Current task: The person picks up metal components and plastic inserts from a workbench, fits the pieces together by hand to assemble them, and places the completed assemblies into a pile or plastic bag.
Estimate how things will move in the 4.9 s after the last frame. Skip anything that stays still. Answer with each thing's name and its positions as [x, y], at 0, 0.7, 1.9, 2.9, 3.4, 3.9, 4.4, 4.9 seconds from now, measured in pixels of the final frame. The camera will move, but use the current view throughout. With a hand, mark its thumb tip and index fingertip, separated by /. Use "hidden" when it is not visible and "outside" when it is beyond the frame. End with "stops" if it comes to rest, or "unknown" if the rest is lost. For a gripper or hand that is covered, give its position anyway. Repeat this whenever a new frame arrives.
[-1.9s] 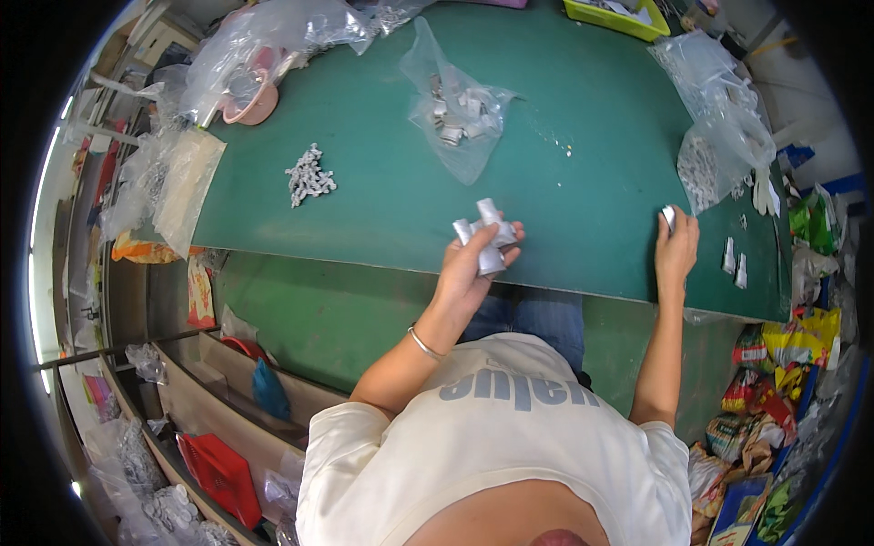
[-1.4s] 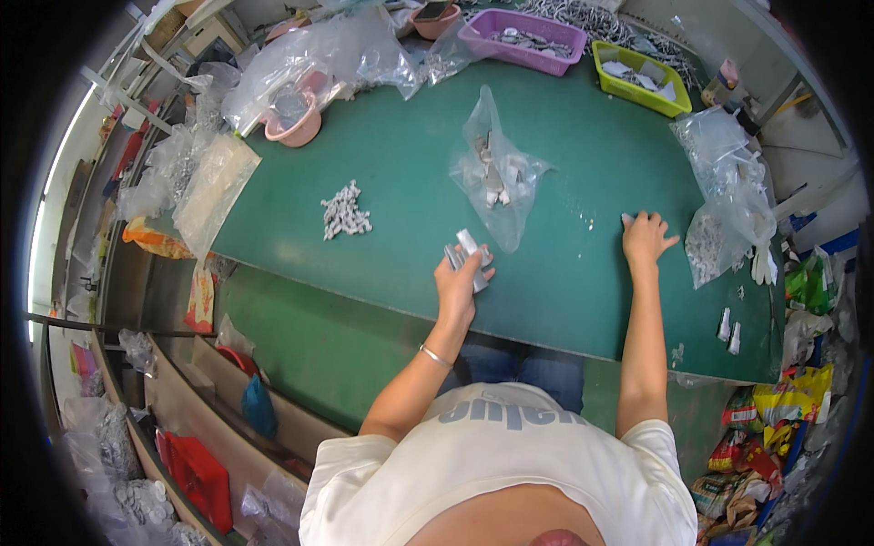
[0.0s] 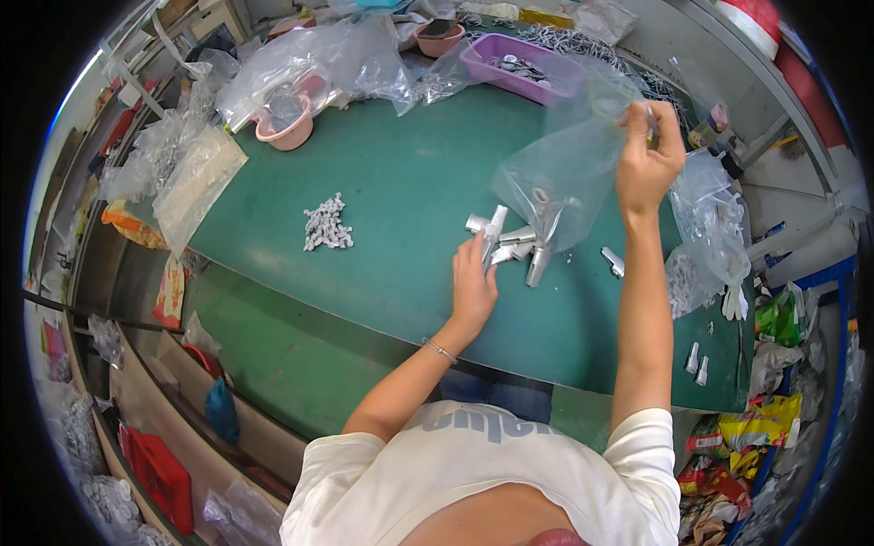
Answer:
clear plastic bag: [567, 171] [467, 197] [387, 188] stops
silver slotted metal part: hidden hidden [545, 322] [542, 347] [540, 348] [536, 347] [527, 347] [525, 349]
left hand: [492, 269]/[482, 233] [425, 204]/[420, 179] [526, 338]/[529, 317] [526, 354]/[527, 331] [529, 349]/[529, 321] [531, 345]/[532, 321] [529, 341]/[526, 326] [534, 354]/[531, 337]
right hand: [632, 103]/[634, 112] [580, 148]/[571, 148] [559, 329]/[572, 304] [549, 367]/[553, 339] [559, 358]/[525, 352] [552, 356]/[517, 362] [543, 355]/[508, 360] [536, 361]/[505, 351]

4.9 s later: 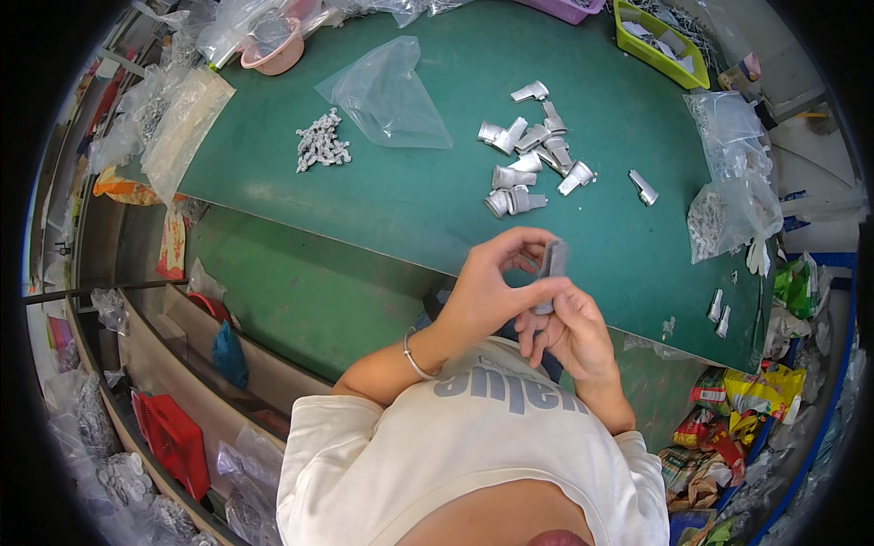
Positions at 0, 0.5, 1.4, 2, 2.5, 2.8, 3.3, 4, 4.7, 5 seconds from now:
silver slotted metal part: [549, 274] [509, 253] [540, 285] [539, 299] [539, 297] [541, 288] [490, 252] [491, 269] stops
silver slotted metal part: [575, 177] [574, 179] [560, 205] [560, 205] [560, 205] [560, 205] [583, 202] [547, 266] [553, 287] [556, 285]
left hand: [560, 281]/[556, 261] [534, 256]/[535, 242] [555, 303]/[543, 210] [548, 318]/[548, 227] [544, 314]/[551, 229] [547, 301]/[556, 231] [525, 248]/[529, 248] [549, 279]/[540, 262] [549, 286]/[541, 272] [544, 277]/[542, 269]
right hand: [561, 290]/[525, 276] [581, 194]/[584, 165] [554, 284]/[552, 264] [556, 300]/[555, 274] [557, 296]/[555, 275] [566, 280]/[562, 260] [585, 217]/[585, 202] [561, 284]/[551, 265] [582, 273]/[543, 284] [579, 272]/[541, 287]

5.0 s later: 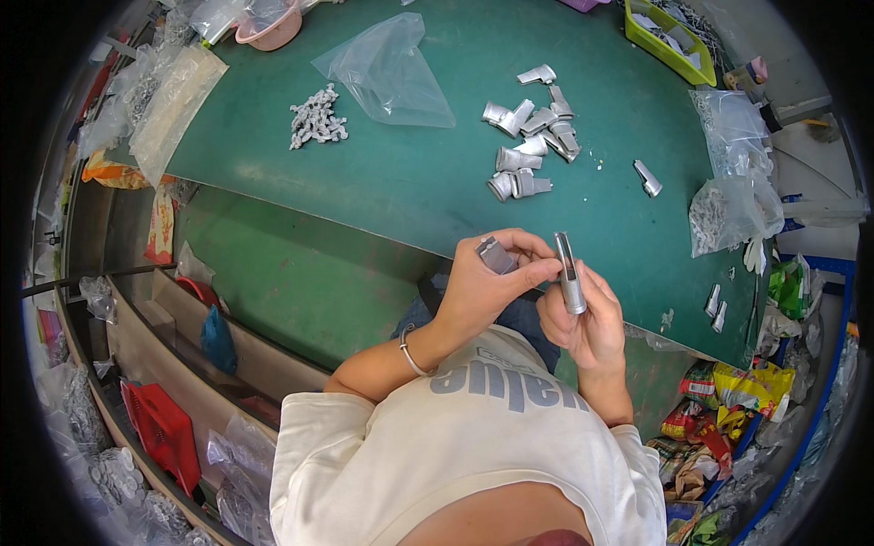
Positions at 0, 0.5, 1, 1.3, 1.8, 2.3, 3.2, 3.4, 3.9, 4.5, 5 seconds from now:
silver slotted metal part: [647, 177] [647, 177] [647, 177] [647, 177] [647, 177] [647, 177] [647, 177] [647, 177] [647, 177] [628, 189] [581, 267]
silver slotted metal part: [497, 257] [497, 252] [492, 258] [480, 266] [488, 254] [479, 265] [492, 287] [468, 257] [479, 255] [496, 256] [506, 263]
silver slotted metal part: [569, 273] [566, 270] [513, 241] [497, 260] [509, 261] [495, 261] [507, 283] [493, 263] [504, 268] [518, 273] [529, 262]
silver slotted metal part: [533, 183] [533, 183] [533, 183] [526, 184] [548, 236] [548, 255] [551, 271] [600, 246] [709, 302] stops
left hand: [555, 265]/[551, 255] [548, 258]/[546, 250] [510, 226]/[534, 231] [500, 234]/[508, 241] [529, 244]/[536, 232] [535, 269]/[536, 241] [539, 281]/[545, 247] [514, 254]/[513, 221] [515, 255]/[518, 235] [531, 250]/[541, 247] [560, 269]/[561, 238]
right hand: [589, 261]/[550, 274] [580, 259]/[551, 273] [541, 260]/[547, 233] [534, 199]/[531, 171] [551, 246]/[567, 216] [549, 268]/[560, 244] [548, 274]/[565, 257] [595, 260]/[605, 250] [693, 291]/[712, 296] [631, 199]/[621, 192] [597, 277]/[562, 251]

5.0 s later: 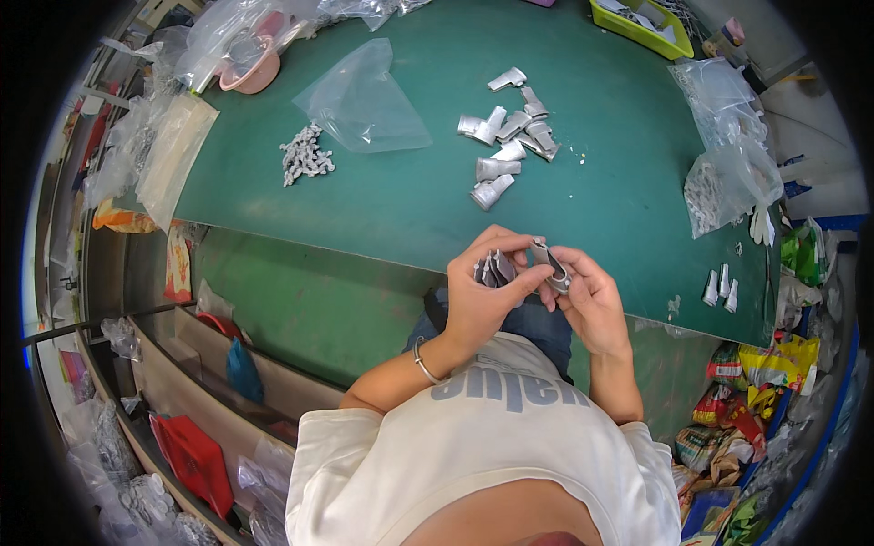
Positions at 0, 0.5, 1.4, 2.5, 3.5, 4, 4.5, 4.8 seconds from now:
silver slotted metal part: [550, 268] [548, 268] [699, 269] stops
silver slotted metal part: [486, 272] [488, 268] [476, 265] [479, 263] [469, 250] [470, 271] stops
silver slotted metal part: [503, 269] [503, 265] [493, 274] [493, 277] [490, 261] [491, 273] stops
silver slotted metal part: [542, 135] [542, 135] [541, 134] [573, 247] [688, 252] stops
silver slotted metal part: [535, 146] [535, 146] [535, 146] [535, 146] [535, 225] [544, 254] [626, 224] [656, 213]
left hand: [541, 271]/[538, 240] [538, 267]/[532, 243] [506, 250]/[517, 246] [519, 263]/[525, 256] [513, 241]/[512, 220] [522, 265]/[524, 238] [487, 241]/[494, 236] [491, 243]/[499, 236]
right hand: [579, 274]/[543, 252] [580, 268]/[544, 258] [547, 150]/[553, 129] [579, 238]/[583, 237] [543, 243]/[551, 197] [549, 274]/[564, 231] [638, 215]/[652, 198] [489, 178]/[489, 155]

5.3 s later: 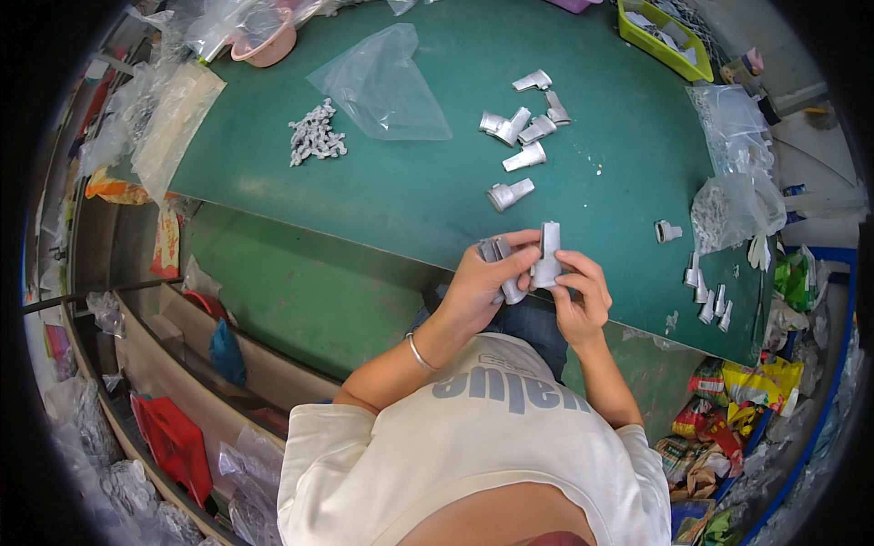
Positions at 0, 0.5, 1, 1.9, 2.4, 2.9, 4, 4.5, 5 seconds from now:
silver slotted metal part: [490, 255] [492, 289] [496, 279] [483, 277] [502, 299] [468, 282] [456, 282] [452, 275] [451, 284]
silver slotted metal part: [507, 269] [509, 288] [510, 278] [500, 268] [518, 292] [485, 277] [473, 277] stops
silver slotted metal part: [548, 255] [559, 281] [558, 277] [653, 255] stops
silver slotted metal part: [509, 194] [509, 194] [509, 194] [510, 190] [516, 190] [530, 209] [524, 281] [533, 285] [538, 289]
left hand: [531, 249]/[539, 236] [546, 296]/[550, 269] [543, 283]/[547, 262] [520, 283]/[535, 244] [522, 305]/[557, 272] [502, 256]/[512, 238] [515, 283]/[510, 259] [502, 277]/[501, 254] [509, 294]/[505, 263]
right hand: [547, 279]/[561, 275] [550, 298]/[559, 302] [552, 289]/[561, 259] [496, 194]/[525, 177] [505, 198]/[525, 174] [526, 228]/[528, 197] [530, 299]/[532, 255] [536, 295]/[564, 259] [540, 299]/[568, 263]

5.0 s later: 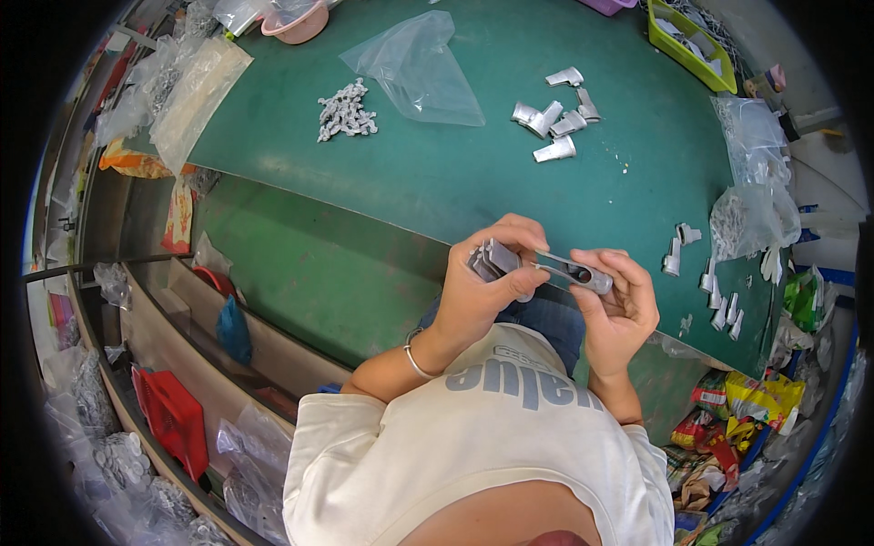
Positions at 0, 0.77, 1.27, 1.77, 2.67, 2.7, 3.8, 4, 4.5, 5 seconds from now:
silver slotted metal part: [485, 263] [475, 235] [487, 233] [514, 247] [486, 231] [485, 231] [515, 257] [514, 234] [488, 227] [503, 237]
silver slotted metal part: [504, 259] [489, 240] [502, 238] [530, 245] [501, 234] [499, 235] [533, 256] [528, 229] [502, 238] [518, 243]
silver slotted metal part: [574, 272] [631, 119] [641, 122] stops
silver slotted metal part: [587, 105] [587, 105] [592, 126] [580, 254] [659, 125] [659, 126] [670, 134] stops
silver slotted metal part: [568, 124] [568, 124] [568, 124] [568, 124] [568, 124] [568, 124] [580, 269] [567, 233] [628, 125] [628, 125]
silver slotted metal part: [554, 150] [554, 150] [554, 150] [554, 150] [554, 150] [554, 150] [554, 150] [554, 150] [554, 150] [565, 214]
left hand: [542, 276]/[539, 247] [512, 227]/[509, 209] [527, 227]/[524, 207] [570, 260]/[571, 216] [526, 226]/[520, 202] [526, 227]/[521, 203] [571, 276]/[578, 243] [554, 237]/[556, 213] [521, 219]/[522, 207] [547, 235]/[542, 206]
right hand: [569, 286]/[600, 251] [625, 119]/[641, 114] [588, 134]/[593, 123] [599, 257]/[560, 234] [645, 133]/[656, 120] [637, 130]/[646, 114] [600, 273]/[556, 267] [562, 244]/[564, 225] [576, 152]/[583, 125] [576, 221]/[587, 203]

